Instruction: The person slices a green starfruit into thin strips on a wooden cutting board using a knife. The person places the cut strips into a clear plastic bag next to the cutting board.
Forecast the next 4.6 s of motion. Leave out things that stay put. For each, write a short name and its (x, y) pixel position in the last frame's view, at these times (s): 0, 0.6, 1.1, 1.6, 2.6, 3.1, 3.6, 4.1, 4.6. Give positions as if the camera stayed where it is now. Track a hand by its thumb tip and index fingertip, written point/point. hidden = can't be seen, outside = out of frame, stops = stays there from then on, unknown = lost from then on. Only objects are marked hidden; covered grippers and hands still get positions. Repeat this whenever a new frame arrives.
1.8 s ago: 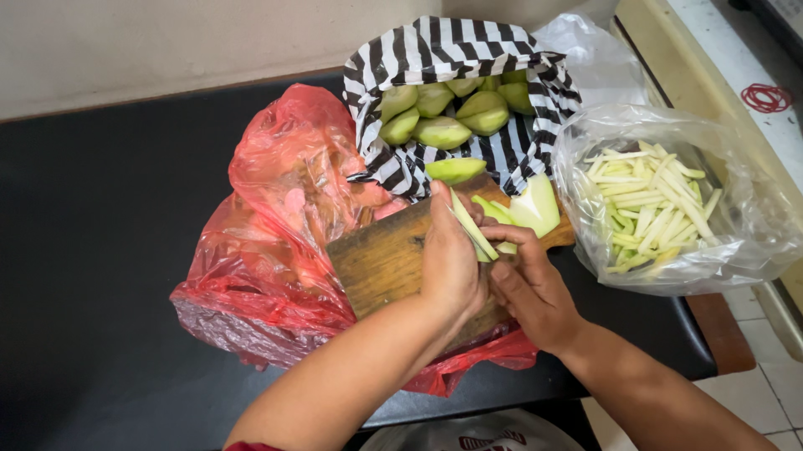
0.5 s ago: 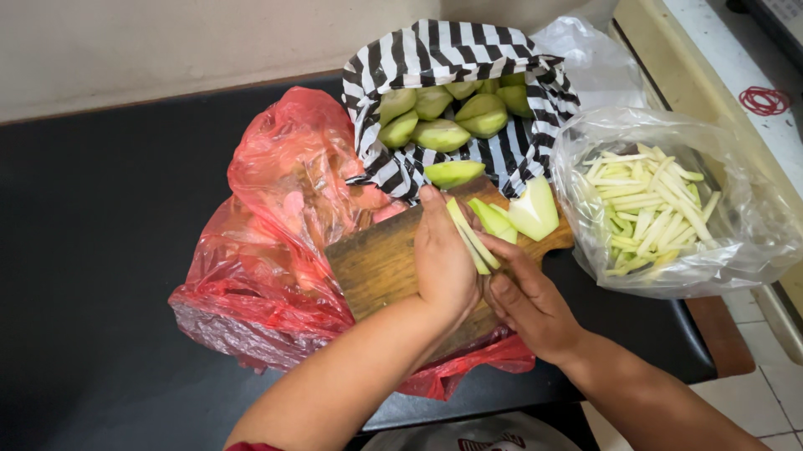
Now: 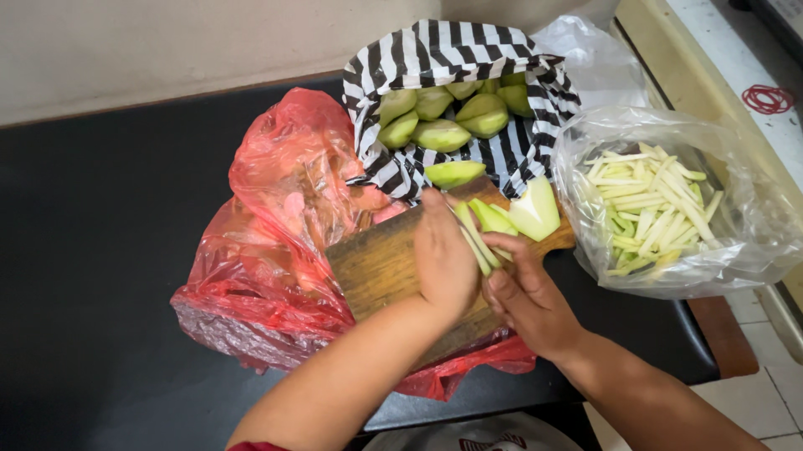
small knife with orange handle: hidden hidden hidden hidden (525, 227) (526, 233) (526, 235) (536, 195) (469, 281)
pale green fruit slices: (477, 238) (470, 241) (475, 241) (478, 240) (493, 204) (494, 208) (497, 210) (502, 232) (394, 169)
left hand: (429, 195)/(466, 220) (414, 195)/(460, 215) (418, 197)/(467, 215) (427, 194)/(477, 220) (506, 222)/(506, 205) (506, 227)/(508, 233) (510, 233)/(516, 239) (505, 261)/(500, 279) (394, 184)/(402, 149)
right hand: (496, 277)/(480, 245) (491, 285)/(472, 240) (492, 281)/(477, 241) (493, 277)/(479, 241) (516, 248)/(507, 185) (514, 245)/(512, 185) (511, 252)/(510, 192) (544, 223)/(550, 174) (469, 302)/(458, 265)

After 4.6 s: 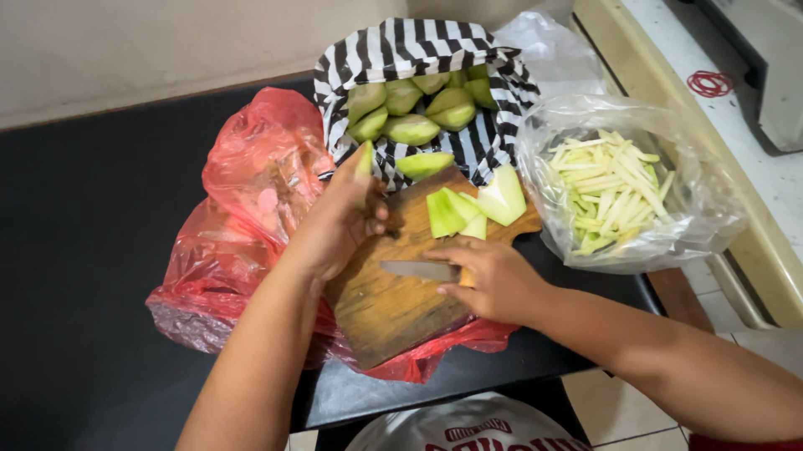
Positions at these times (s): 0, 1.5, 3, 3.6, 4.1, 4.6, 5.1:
small knife with orange handle: (442, 272) (606, 163) (617, 184) (612, 181) (609, 177) (622, 171) (610, 177)
pale green fruit slices: (364, 165) (561, 155) (579, 160) (559, 144) (562, 152) (564, 146) (553, 149)
left hand: (363, 179)/(371, 147) (559, 162)/(560, 161) (593, 165)/(606, 140) (577, 145)/(574, 117) (585, 155)/(590, 130) (580, 155)/(575, 123) (577, 153)/(579, 126)
right hand: (443, 292)/(431, 257) (570, 183)/(569, 183) (629, 199)/(619, 153) (622, 200)/(606, 157) (619, 195)/(603, 153) (634, 181)/(625, 146) (623, 190)/(601, 156)

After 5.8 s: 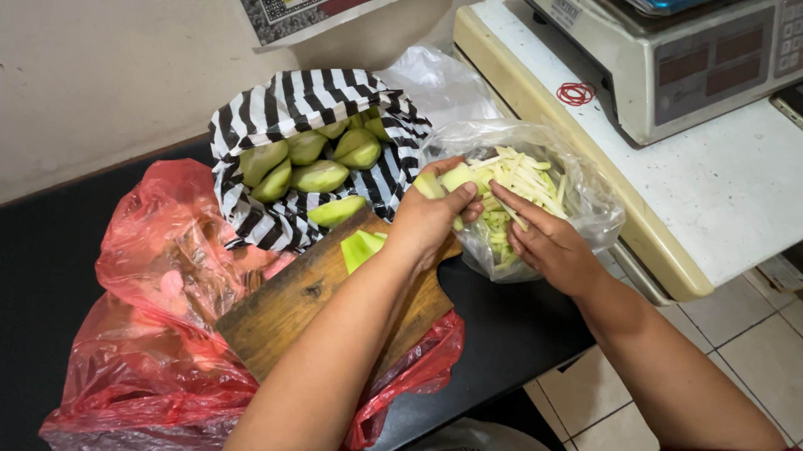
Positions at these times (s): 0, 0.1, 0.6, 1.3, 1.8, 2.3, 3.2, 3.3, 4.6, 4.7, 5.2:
small knife with orange handle: (507, 210) (508, 210) (513, 196) (504, 205) (501, 211) (502, 201) (501, 202) (508, 199) (517, 194) (512, 199) (530, 191)
pale green fruit slices: (449, 184) (451, 184) (477, 197) (451, 189) (433, 184) (457, 197) (451, 194) (463, 203) (442, 194) (438, 193) (459, 182)
left hand: (473, 185)/(465, 162) (472, 186)/(467, 163) (489, 207)/(492, 175) (473, 191)/(467, 167) (457, 181)/(442, 156) (486, 198)/(482, 179) (480, 197)/(476, 178) (497, 207)/(498, 189) (477, 192)/(470, 176) (472, 186)/(465, 175) (494, 179)/(473, 168)
right hand: (517, 225)/(496, 190) (517, 223)/(495, 189) (520, 202)/(503, 174) (510, 213)/(489, 182) (512, 224)/(487, 189) (511, 214)/(490, 175) (511, 211)/(488, 178) (512, 207)/(490, 175) (526, 197)/(513, 163) (522, 204)/(502, 172) (536, 191)/(526, 162)

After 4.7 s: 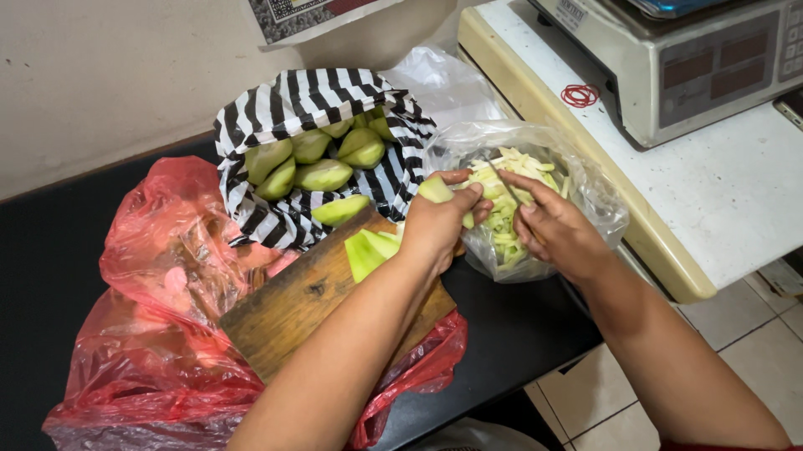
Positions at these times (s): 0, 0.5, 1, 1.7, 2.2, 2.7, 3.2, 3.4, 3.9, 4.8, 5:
small knife with orange handle: (516, 200) (533, 193) (538, 189) (510, 213) (508, 208) (511, 206) (506, 208) (501, 211) (506, 203) (510, 213) (504, 211)
pale green fruit slices: (442, 193) (463, 182) (485, 183) (468, 176) (473, 183) (495, 206) (461, 177) (453, 172) (484, 196) (460, 179) (458, 177)
left hand: (476, 187)/(468, 176) (498, 180)/(477, 169) (486, 185)/(479, 167) (474, 179)/(457, 145) (477, 188)/(466, 156) (498, 206)/(496, 180) (470, 181)/(453, 146) (461, 174)/(443, 141) (486, 197)/(475, 173) (463, 184)/(445, 155) (462, 184)/(444, 155)
right hand: (525, 206)/(506, 173) (540, 193)/(530, 164) (545, 181)/(529, 165) (522, 231)/(504, 192) (520, 227)/(498, 190) (516, 210)/(499, 171) (519, 222)/(495, 189) (518, 227)/(491, 196) (517, 217)/(493, 182) (521, 213)/(496, 189) (515, 219)/(491, 190)

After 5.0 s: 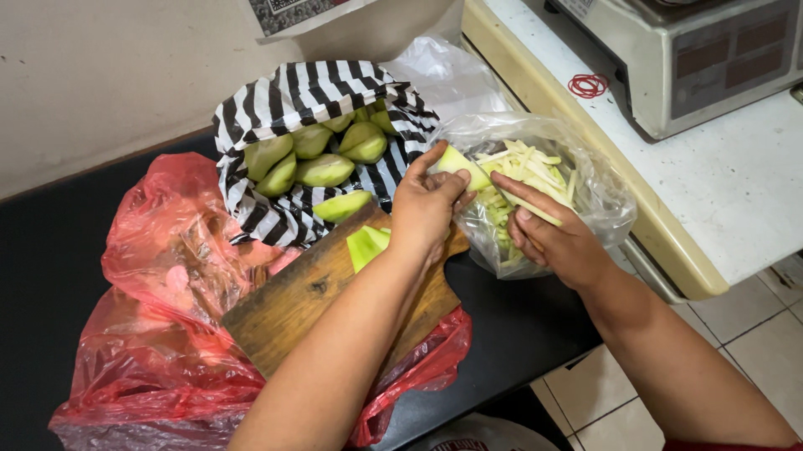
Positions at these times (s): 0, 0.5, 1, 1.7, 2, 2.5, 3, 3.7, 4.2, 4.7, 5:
pale green fruit slices: (460, 168) (462, 172) (476, 181) (463, 170) (458, 166) (467, 172) (502, 201) (466, 171) (464, 171) (457, 169) (469, 178)
left hand: (464, 175)/(446, 145) (468, 178)/(451, 148) (478, 186)/(468, 161) (467, 175)/(447, 143) (463, 172)/(443, 145) (473, 178)/(456, 149) (502, 204)/(496, 182) (468, 176)/(452, 149) (468, 176)/(452, 151) (462, 173)/(444, 149) (472, 182)/(457, 161)
right hand: (519, 211)/(495, 181) (519, 208)/(494, 181) (511, 211)/(491, 175) (531, 190)/(495, 179) (516, 206)/(492, 177) (517, 206)/(492, 176) (518, 211)/(493, 168) (524, 204)/(498, 183) (518, 207)/(492, 180) stops

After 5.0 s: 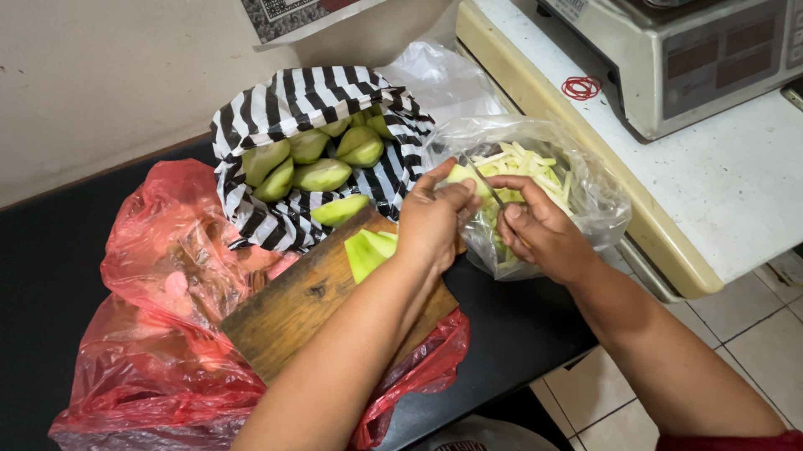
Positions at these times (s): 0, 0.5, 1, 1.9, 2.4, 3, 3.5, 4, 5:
small knife with orange handle: (498, 202) (501, 198) (509, 198) (499, 206) (499, 204) (501, 204) (500, 204) (508, 203) (542, 210)
pale green fruit slices: (465, 180) (481, 190) (498, 201) (462, 174) (474, 184) (491, 195) (486, 192) (502, 203) hidden
left hand: (468, 184)/(453, 164) (481, 196)/(475, 173) (498, 204)/(500, 184) (470, 184)/(456, 159) (481, 193)/(470, 167) (474, 189)/(475, 181) (474, 189)/(474, 182) (485, 196)/(490, 188) (402, 250)/(383, 228)
right hand: (510, 206)/(490, 187) (511, 206)/(491, 184) (512, 203)/(505, 182) (511, 213)/(487, 184) (507, 210)/(497, 190) (512, 211)/(500, 192) (513, 216)/(495, 191) (509, 210)/(503, 185) (543, 195)/(524, 177)

